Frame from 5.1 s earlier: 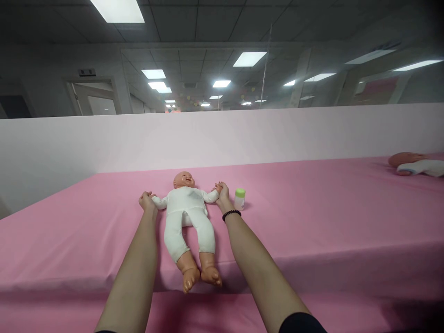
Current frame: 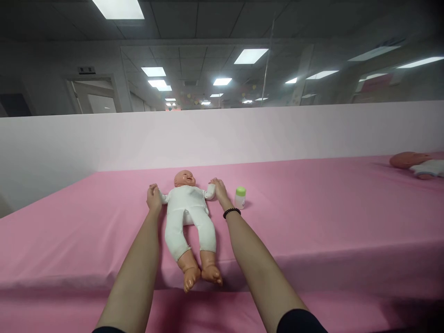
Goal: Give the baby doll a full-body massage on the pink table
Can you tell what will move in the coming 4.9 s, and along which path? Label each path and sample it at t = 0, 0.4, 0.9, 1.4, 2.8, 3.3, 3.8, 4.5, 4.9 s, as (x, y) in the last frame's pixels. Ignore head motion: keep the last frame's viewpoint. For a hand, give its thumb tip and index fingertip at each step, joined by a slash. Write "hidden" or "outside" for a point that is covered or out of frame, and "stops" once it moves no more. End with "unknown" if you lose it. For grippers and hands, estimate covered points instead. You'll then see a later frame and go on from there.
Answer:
left hand: (157, 189)/(155, 187) (160, 193)/(158, 185) (167, 202)/(167, 198) (164, 198)/(164, 188) (157, 194)/(157, 195) (151, 187)/(139, 187) (155, 188)/(149, 180) (148, 186)/(141, 181) (158, 191)/(156, 185)
right hand: (213, 179)/(214, 179) (214, 189)/(209, 179) (216, 203)/(210, 202) (215, 204)/(204, 199) (214, 183)/(213, 190) (216, 179)/(219, 174) (212, 183)/(211, 175) (219, 172)/(222, 165) (211, 183)/(213, 180)

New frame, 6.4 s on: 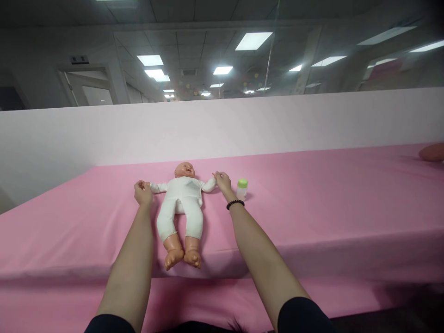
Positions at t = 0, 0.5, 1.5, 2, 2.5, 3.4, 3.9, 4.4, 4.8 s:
baby doll in white bodysuit: (182, 198) (183, 198) (182, 198) (182, 198) (185, 209) (186, 210) (184, 204) (186, 206) (182, 199)
left hand: (148, 186)/(144, 185) (151, 187)/(149, 187) (164, 200)/(165, 195) (164, 185)/(163, 178) (169, 181)/(163, 181) (168, 179)/(164, 179) (157, 205)/(160, 205) (169, 175)/(167, 176) (156, 205)/(166, 207)
right hand: (216, 172)/(215, 175) (214, 178)/(216, 179) (212, 202)/(204, 199) (205, 181)/(201, 175) (201, 178)/(204, 178) (202, 177)/(207, 174) unknown

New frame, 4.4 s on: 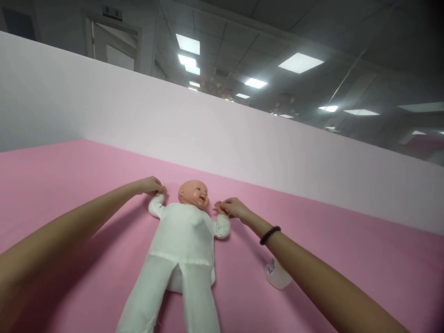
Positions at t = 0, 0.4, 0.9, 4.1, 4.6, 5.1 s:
baby doll in white bodysuit: (181, 255) (181, 256) (180, 254) (186, 269) (190, 264) (184, 266)
left hand: (170, 190)/(166, 189) (132, 255)/(149, 266) (169, 191)/(163, 188) outside (149, 289)/(147, 238) outside/(74, 274)
right hand: (214, 200)/(220, 207) (237, 275)/(235, 289) (214, 204)/(215, 208) (235, 207)/(241, 203) (214, 219)/(219, 199) (232, 212)/(242, 199)

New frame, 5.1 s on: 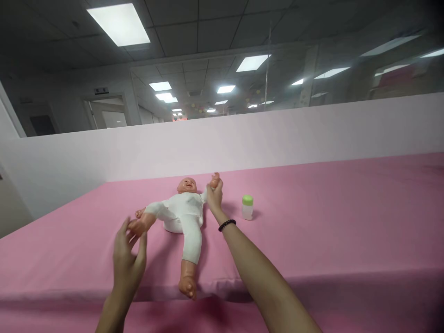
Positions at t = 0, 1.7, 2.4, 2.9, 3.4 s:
left hand: (148, 233)/(133, 217) (153, 229)/(145, 219) (142, 253)/(135, 239) unknown
right hand: (209, 186)/(214, 177) (204, 184)/(206, 176) (221, 190)/(225, 185) (198, 186)/(201, 177) (209, 184)/(212, 176)

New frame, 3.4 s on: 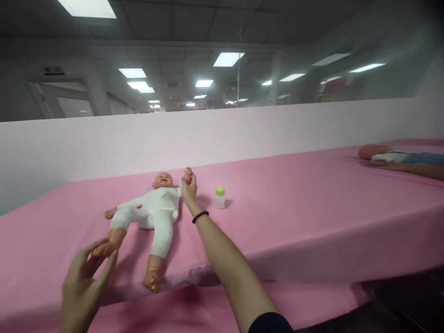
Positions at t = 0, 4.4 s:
left hand: (116, 250)/(104, 242) (131, 196)/(128, 200)
right hand: (184, 179)/(188, 170) (166, 263)/(165, 244)

